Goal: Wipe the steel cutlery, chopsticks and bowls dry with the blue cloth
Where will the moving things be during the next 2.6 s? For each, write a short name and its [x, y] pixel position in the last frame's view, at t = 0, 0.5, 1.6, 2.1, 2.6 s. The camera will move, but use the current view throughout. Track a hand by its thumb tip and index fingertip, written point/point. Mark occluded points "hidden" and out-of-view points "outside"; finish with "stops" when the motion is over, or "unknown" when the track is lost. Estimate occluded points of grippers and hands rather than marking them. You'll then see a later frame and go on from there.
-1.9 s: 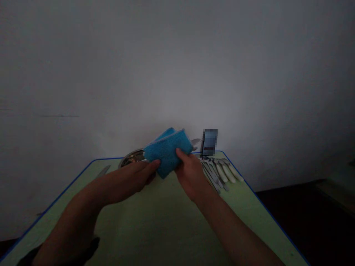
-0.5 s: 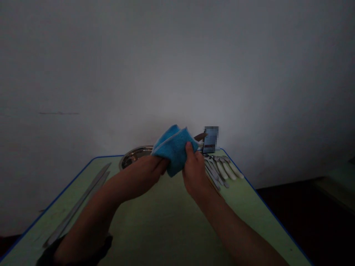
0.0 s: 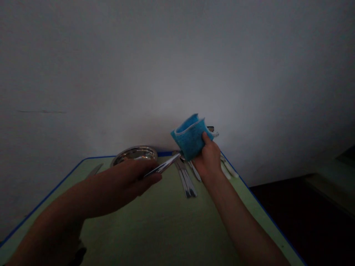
blue cloth: [191, 137] [186, 140] [171, 144] [176, 139] [175, 140]
steel table knife: [180, 154] [179, 159] [177, 149] [180, 145] [183, 143]
left hand: [159, 179]/[155, 180] [175, 183]/[171, 184] [167, 165]/[158, 181] [172, 161]/[163, 179] [173, 163]/[160, 182]
right hand: [206, 131]/[201, 130] [199, 134]/[193, 133] [187, 139]/[179, 139] [183, 139]/[176, 151] [183, 139]/[174, 146]

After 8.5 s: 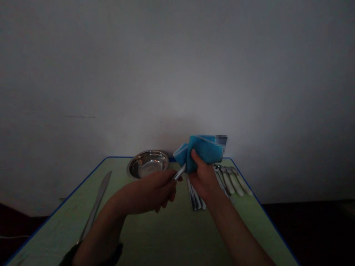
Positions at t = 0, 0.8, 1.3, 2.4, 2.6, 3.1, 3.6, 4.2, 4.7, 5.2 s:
blue cloth: [199, 151] [203, 147] [192, 154] [204, 152] [217, 148] [214, 147] [221, 147] [228, 148] [189, 157] [252, 150]
steel table knife: [187, 166] [188, 161] [189, 159] [196, 165] [202, 165] [205, 165] [197, 153] [211, 171] [191, 157] [213, 173]
right hand: [191, 150]/[191, 150] [201, 152]/[198, 146] [195, 154]/[189, 153] [209, 148]/[202, 148] [223, 143]/[218, 142] [217, 144]/[212, 143] unknown

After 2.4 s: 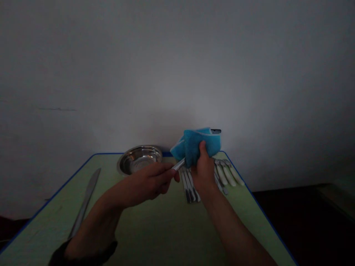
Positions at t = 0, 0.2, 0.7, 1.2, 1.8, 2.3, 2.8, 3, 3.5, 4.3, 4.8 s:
blue cloth: [197, 145] [210, 141] [208, 139] [214, 140] [221, 140] [181, 151] [245, 142] [245, 139] [209, 140] [221, 137] [182, 147]
steel table knife: [187, 157] [193, 157] [196, 158] [187, 146] [202, 163] [181, 149] [204, 165] [208, 162] [195, 158] [203, 163] [185, 143]
left hand: [178, 172]/[178, 182] [176, 176]/[177, 187] [184, 175]/[180, 192] [183, 167]/[176, 184] [176, 198]/[165, 215] [179, 175]/[177, 182] [176, 187]/[180, 186] [185, 194]/[189, 187] [182, 178]/[180, 186] [180, 202]/[172, 219] [178, 167]/[174, 181]
right hand: [203, 141]/[195, 142] [217, 136]/[211, 135] [210, 136]/[205, 136] unknown

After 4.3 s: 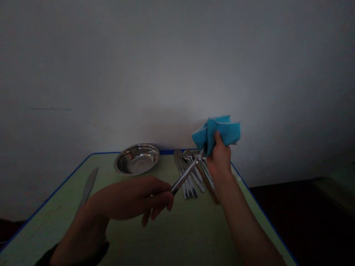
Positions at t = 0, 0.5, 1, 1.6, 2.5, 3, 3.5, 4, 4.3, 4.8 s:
blue cloth: [216, 134] [177, 144] [213, 132] [218, 128] [176, 147] [170, 152] [185, 144] [188, 142] [178, 146] [180, 140]
steel table knife: [197, 160] [180, 140] [195, 159] [180, 174] [183, 184] stops
steel table knife: [86, 194] [86, 194] [86, 194] [86, 194] [86, 194] [80, 194] [73, 193] [130, 146] [121, 148] [135, 155]
left hand: [175, 197]/[168, 215] [173, 164]/[170, 177] [178, 196]/[180, 200] [189, 177]/[183, 184] [144, 174]/[136, 180] unknown
right hand: [217, 131]/[212, 131] [178, 146]/[172, 153] [213, 131]/[205, 133] [219, 126]/[210, 137] [177, 146]/[175, 150] [173, 148]/[170, 148] [188, 140]/[185, 140] [199, 139]/[187, 128] [188, 145]/[181, 136] [192, 140]/[182, 131]

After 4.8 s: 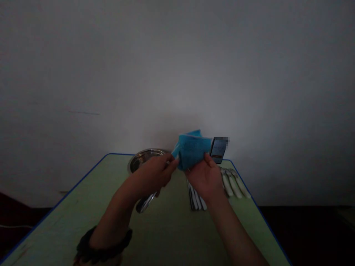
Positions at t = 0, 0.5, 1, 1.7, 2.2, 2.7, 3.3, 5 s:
blue cloth: [192, 150] [212, 151] [195, 154] [229, 152] [200, 155] [218, 154] [222, 149] [213, 153]
steel table knife: [168, 170] [204, 168] [197, 158] [228, 163] [203, 158] [219, 163] [219, 165] [217, 166]
left hand: [180, 163]/[174, 172] [192, 185]/[186, 194] [188, 164]/[185, 177] [195, 155]/[188, 184] [198, 162]/[186, 175] [204, 165]/[187, 189] [197, 176]/[177, 188] [202, 177]/[190, 194]
right hand: [204, 152]/[194, 142] [216, 150]/[212, 144] [196, 157]/[188, 160] [232, 149]/[227, 146] [204, 154]/[196, 155] [219, 151]/[213, 150] [225, 146]/[217, 143] [214, 149]/[210, 152]

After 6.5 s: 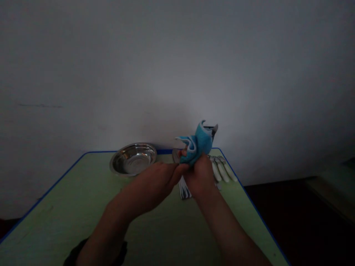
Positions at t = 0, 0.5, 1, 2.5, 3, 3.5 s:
blue cloth: [196, 144] [226, 139] [186, 150] [214, 134] [202, 139] [178, 150]
steel table knife: [189, 157] [202, 165] [186, 156] [180, 173] [179, 180] [179, 180]
left hand: [187, 170]/[176, 187] [183, 198]/[164, 231] [181, 175]/[171, 192] [185, 178]/[183, 173] [169, 158]/[161, 163] [114, 161]/[111, 157]
right hand: [193, 145]/[193, 147] [214, 140]/[220, 143] [186, 149]/[183, 157] [217, 133]/[207, 141] [205, 135]/[199, 140] [186, 144]/[180, 139]

